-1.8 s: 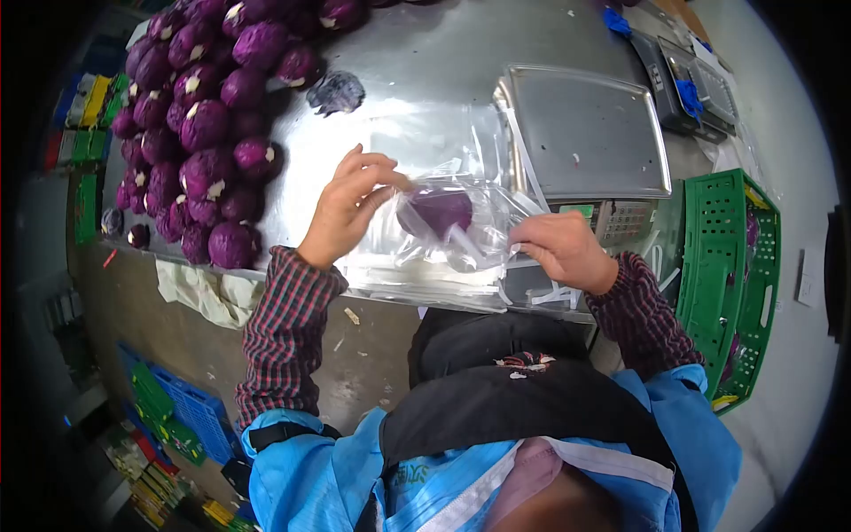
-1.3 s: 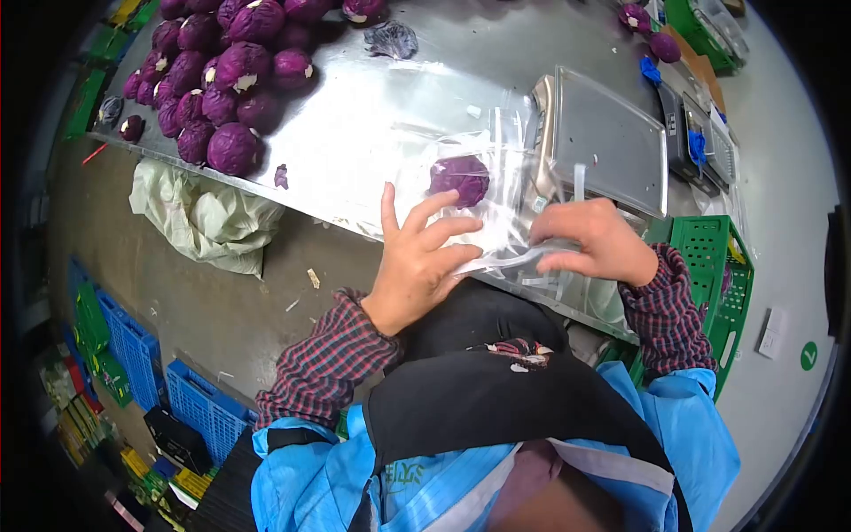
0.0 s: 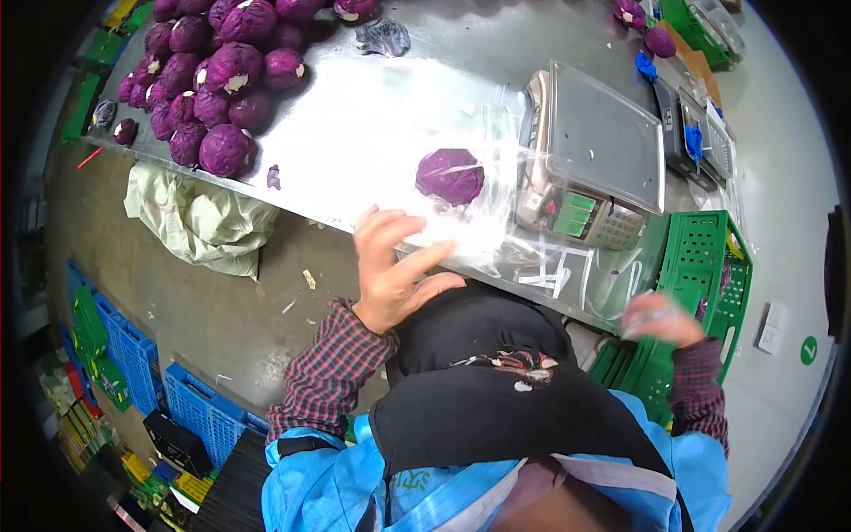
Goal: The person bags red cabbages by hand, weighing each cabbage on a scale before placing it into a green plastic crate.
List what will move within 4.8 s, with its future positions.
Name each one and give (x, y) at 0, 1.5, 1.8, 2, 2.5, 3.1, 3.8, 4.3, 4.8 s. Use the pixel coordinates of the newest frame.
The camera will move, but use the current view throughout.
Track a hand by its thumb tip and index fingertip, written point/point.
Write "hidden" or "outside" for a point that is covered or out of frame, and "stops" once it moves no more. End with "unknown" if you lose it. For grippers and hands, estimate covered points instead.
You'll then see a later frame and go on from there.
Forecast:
red cabbage: (449, 177) (449, 177) (449, 177) (449, 177) (419, 151) (418, 153) (580, 165) (705, 316) (689, 303)
clear plastic bag: (455, 206) (458, 170) (464, 184) (466, 177) (427, 156) (415, 150) (621, 168) (721, 318) (694, 301)
left hand: (456, 277)/(439, 257) (431, 196)/(431, 189) (400, 229)/(390, 215) (440, 219)/(427, 198) (351, 163)/(364, 175) (420, 142)/(407, 108) (605, 96)/(615, 143) (706, 277)/(693, 272) (551, 249)/(548, 243)
right hand: (634, 333)/(630, 323) (520, 127)/(508, 129) (538, 127)/(524, 129) (533, 122)/(520, 124) (496, 120)/(493, 134) (423, 119)/(427, 110) (671, 172)/(640, 136) (739, 317)/(737, 306) (692, 304)/(686, 302)

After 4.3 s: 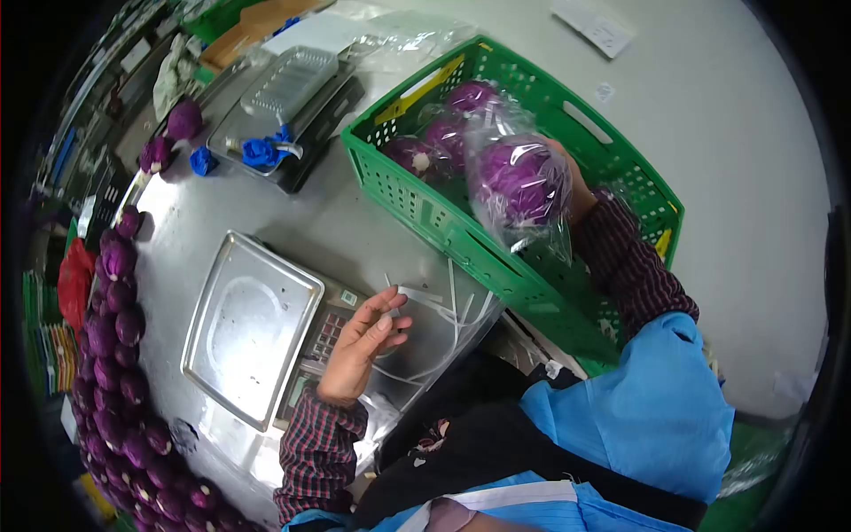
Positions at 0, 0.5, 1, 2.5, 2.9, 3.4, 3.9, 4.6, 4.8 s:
red cabbage: (520, 181) (512, 141) hidden hidden hidden hidden hidden hidden hidden
clear plastic bag: (520, 190) (512, 141) hidden hidden hidden hidden hidden hidden hidden
red cabbage: hidden hidden hidden (146, 492) (146, 492) (105, 440) (127, 426) (216, 389) (216, 389)
clear plastic bag: hidden hidden (283, 458) (239, 488) (222, 487) (222, 484) (210, 471) (236, 470) (257, 484)
left hand: (387, 317)/(394, 292) (337, 435)/(332, 433) (295, 470)/(283, 466) (250, 515)/(248, 503) (222, 500)/(225, 499) (219, 492)/(217, 486) (209, 483)/(207, 475) (213, 460)/(211, 447) (222, 472)/(213, 454)
right hand: (537, 142)/(516, 140) (514, 149)/(511, 152) (272, 455)/(255, 454) (230, 470)/(232, 462) (223, 493)/(221, 481) (108, 437)/(92, 400) (120, 400)/(123, 388) (256, 494)/(212, 479) (288, 479)/(265, 478)

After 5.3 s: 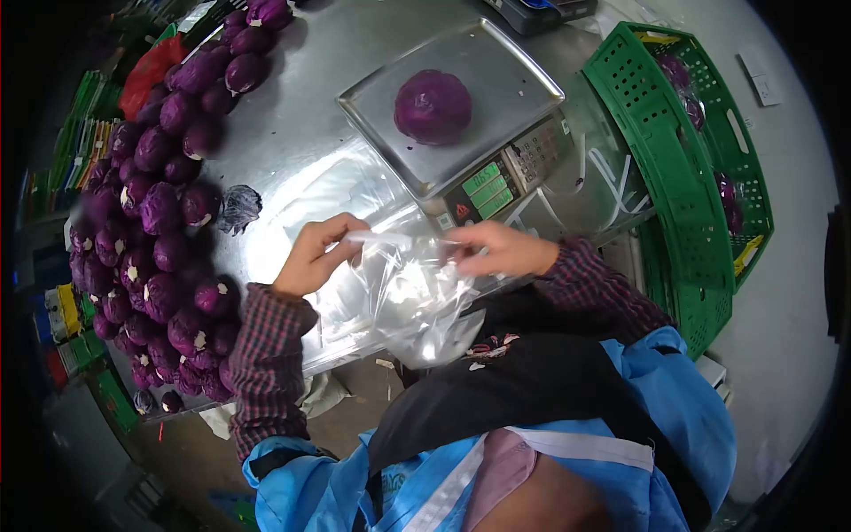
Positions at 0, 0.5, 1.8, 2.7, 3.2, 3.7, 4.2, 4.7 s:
red cabbage: (432, 108) (428, 111) (345, 326) (336, 307) (336, 307) (336, 307) (336, 307) (350, 301)
clear plastic bag: (418, 293) (455, 104) (353, 344) (337, 347) (332, 363) (321, 346) (368, 300) (356, 300)
left hand: (365, 255)/(375, 248) (382, 103)/(380, 114) (331, 339)/(327, 333) (326, 365)/(318, 364) (331, 364)/(320, 362) (325, 375)/(314, 371) (344, 332)/(323, 316) (319, 336)/(320, 336)
right hand: (459, 271)/(442, 266) (443, 85)/(437, 82) (461, 325)/(442, 313) (642, 258)/(654, 252) (329, 379)/(324, 363) (627, 206)/(624, 199) (379, 264)/(367, 249) (402, 236)/(403, 246)

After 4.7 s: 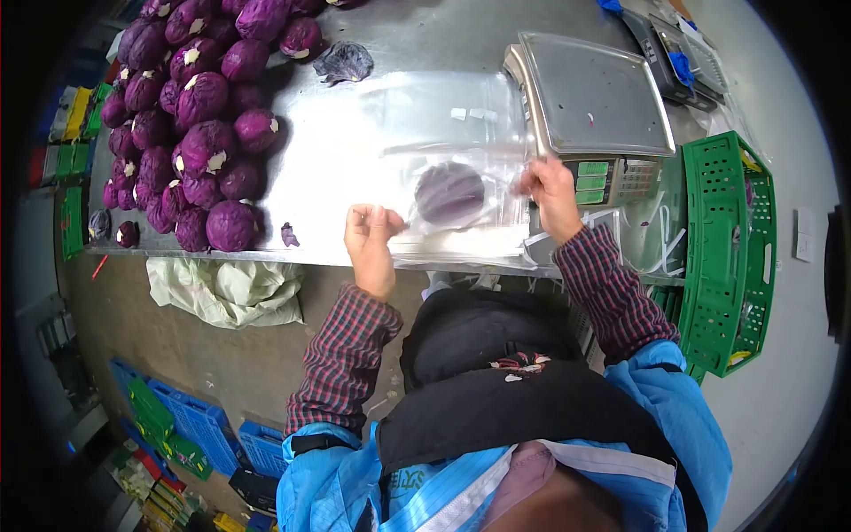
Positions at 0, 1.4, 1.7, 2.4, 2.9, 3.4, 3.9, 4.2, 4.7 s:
red cabbage: (449, 194) (781, 235) (781, 257) hidden hidden hidden hidden hidden hidden
clear plastic bag: (455, 197) (779, 229) (778, 257) hidden hidden hidden hidden hidden hidden
red cabbage: hidden hidden hidden hidden outside outside outside outside (559, 19)
clear plastic bag: hidden hidden hidden hidden (479, 164) (432, 148) (434, 144) (438, 150) (450, 152)
left hand: (388, 212)/(387, 214) (735, 223)/(740, 214) (743, 232)/(752, 231) (754, 230)/(762, 225) (464, 182)/(461, 168) (425, 191)/(415, 179) (426, 187)/(416, 175) (422, 189)/(416, 183) (424, 156)/(422, 155)
right hand: (531, 166)/(525, 175) (792, 250)/(782, 227) (789, 275)/(782, 253) (738, 229)/(733, 226) (702, 73)/(704, 60) outside outside outside (548, 81)/(546, 33)

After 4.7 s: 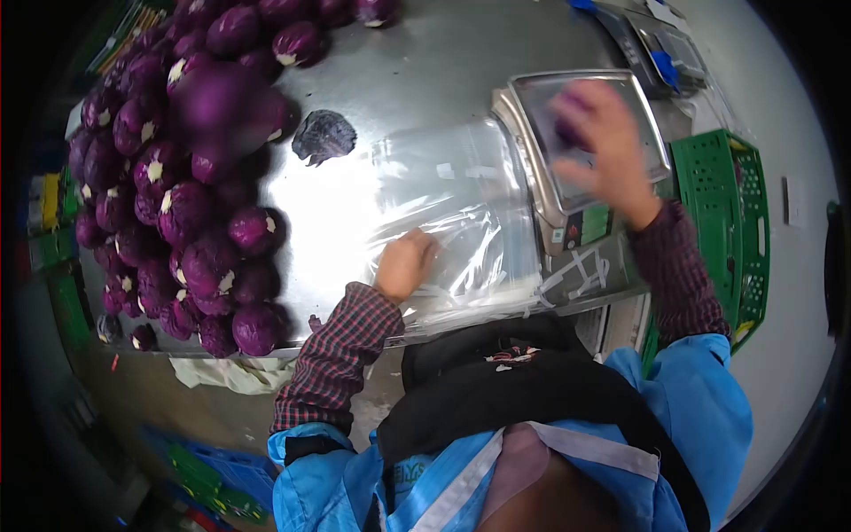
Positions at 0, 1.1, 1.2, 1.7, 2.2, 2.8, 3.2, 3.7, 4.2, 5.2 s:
red cabbage: (580, 117) (629, 129) (629, 129) (592, 158) (523, 295) (478, 303) (478, 303) (478, 303) (477, 289) (737, 249)
clear plastic bag: (459, 239) (599, 221) (610, 183) (596, 190) (541, 310) (518, 378) (517, 371) (502, 303) (489, 291) (730, 255)
left hand: (434, 249)/(432, 247) (602, 158)/(589, 164) (610, 124)/(596, 128) (569, 114)/(568, 125) (510, 348)/(552, 304) (522, 390)/(518, 397) (518, 394)/(511, 398) (493, 330)/(478, 326) (477, 317)/(448, 301) (694, 264)/(681, 236)
right hand: (560, 176)/(556, 118) (643, 176)/(631, 174) (656, 152)/(647, 153) (632, 137)/(624, 126) (580, 304)/(569, 297) (534, 413)/(538, 392) (784, 323)/(766, 297) (514, 262)/(496, 243) (519, 244)/(519, 251) (749, 263)/(737, 223)

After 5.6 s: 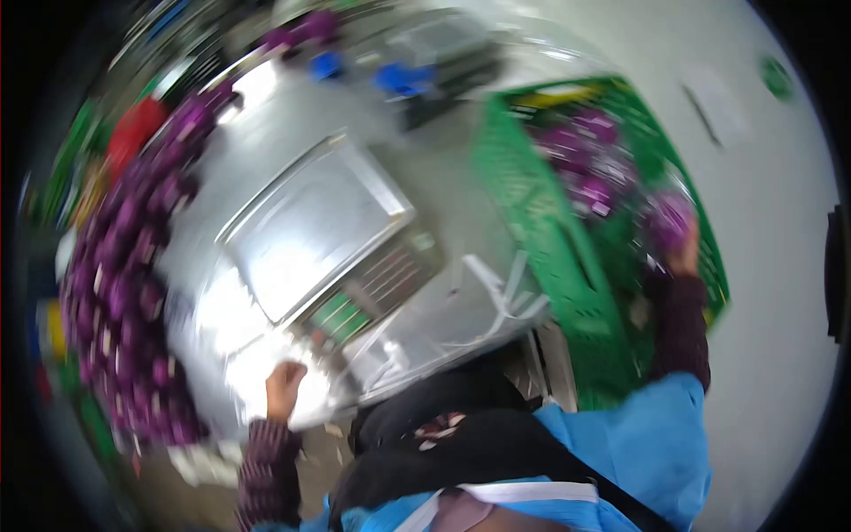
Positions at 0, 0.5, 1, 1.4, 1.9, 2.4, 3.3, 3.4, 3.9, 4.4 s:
red cabbage: (668, 218) (606, 150) hidden hidden hidden hidden hidden hidden hidden hidden
clear plastic bag: (668, 215) (607, 149) hidden hidden hidden hidden hidden hidden hidden hidden
red cabbage with ruffled leaves: (124, 296) (124, 296) (124, 296) (121, 297) (156, 267) (251, 264) (264, 288) stops
clear plastic bag: hidden (256, 345) (214, 374) (217, 378) (217, 362) (220, 346) (204, 347) (206, 351) (205, 374) (192, 426)
left hand: (305, 372)/(304, 370) (287, 387)/(286, 384) (232, 401)/(230, 395) (229, 401)/(227, 395) (231, 393)/(228, 383) (248, 393)/(241, 378) (255, 398)/(236, 382) (229, 401)/(216, 395) (190, 386)/(187, 384) (170, 416)/(165, 417)
right hand: (686, 216)/(674, 206) (612, 130)/(625, 115) (124, 314)/(125, 269) (118, 311)/(114, 273) (143, 283)/(142, 238) (265, 297)/(232, 295) (212, 358)/(220, 353) (214, 366)/(221, 363) (229, 357)/(232, 353) (219, 437)/(191, 416)

